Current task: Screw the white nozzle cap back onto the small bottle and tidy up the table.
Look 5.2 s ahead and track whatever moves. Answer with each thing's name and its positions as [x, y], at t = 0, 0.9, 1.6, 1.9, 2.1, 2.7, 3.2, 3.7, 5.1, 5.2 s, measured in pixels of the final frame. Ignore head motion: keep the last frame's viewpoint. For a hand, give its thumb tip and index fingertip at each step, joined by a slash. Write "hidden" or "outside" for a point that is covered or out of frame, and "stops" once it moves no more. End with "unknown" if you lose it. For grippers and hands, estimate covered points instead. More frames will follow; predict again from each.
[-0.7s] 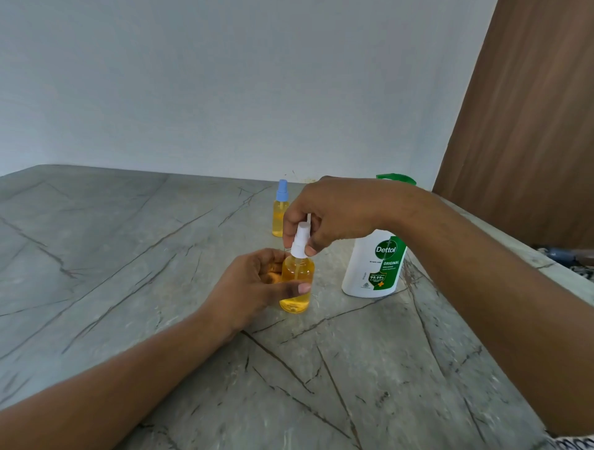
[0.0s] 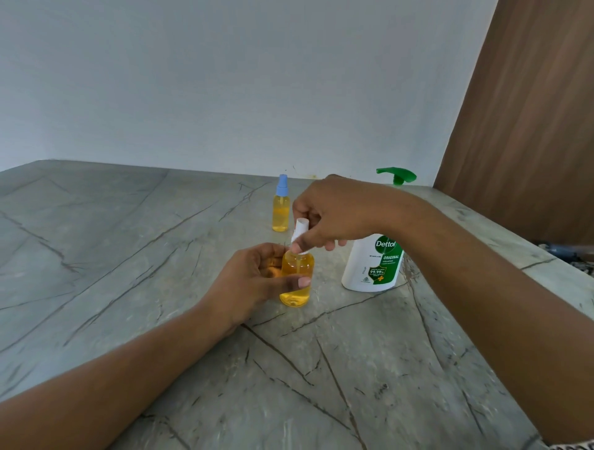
small bottle of yellow liquid with white top: [297, 277] [296, 277] [297, 277] [298, 275] [296, 277] [294, 277] [259, 234] [253, 230] [249, 209] [249, 209]
white nozzle cap: [301, 233] [299, 241] [301, 234] [302, 232] [300, 232] [298, 236] [261, 200] [254, 199] [250, 181] [250, 181]
small spray bottle with blue cap: [281, 206] [281, 206] [281, 206] [281, 206] [281, 206] [281, 206] [281, 206] [281, 206] [268, 203] [268, 203]
left hand: [311, 282]/[304, 259] [310, 282]/[304, 258] [311, 282]/[302, 258] [315, 277]/[301, 255] [313, 277]/[299, 256] [248, 278]/[234, 249] [229, 265]/[215, 242] [249, 237]/[229, 201] [257, 218]/[243, 200] [257, 218]/[243, 201]
right hand: [287, 245]/[301, 238] [276, 221]/[312, 234] [285, 245]/[291, 236] [285, 246]/[301, 238] [282, 245]/[300, 240] [280, 284]/[291, 242] [245, 239]/[264, 216] [295, 208]/[306, 185] [259, 215]/[269, 205] [259, 214]/[269, 204]

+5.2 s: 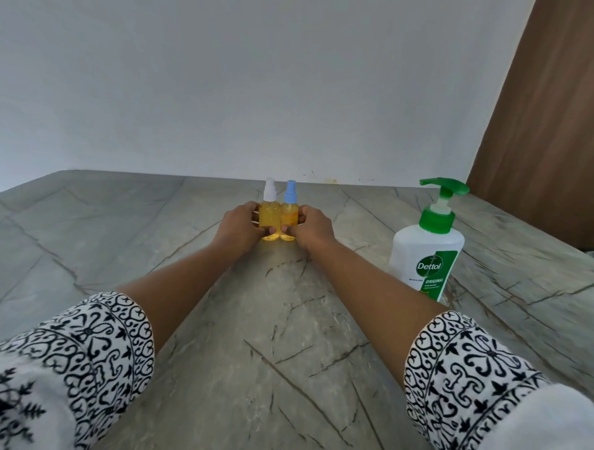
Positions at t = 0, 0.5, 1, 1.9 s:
white and green Dettol pump bottle: [425, 262] [425, 262] [425, 262] [356, 223]
left hand: [278, 230]/[263, 211] [276, 243]/[250, 213] [309, 323]/[283, 282] [294, 300]/[272, 266]
right hand: [280, 224]/[290, 213] [286, 233]/[309, 208] [462, 295]/[474, 277] [346, 249]/[347, 228]

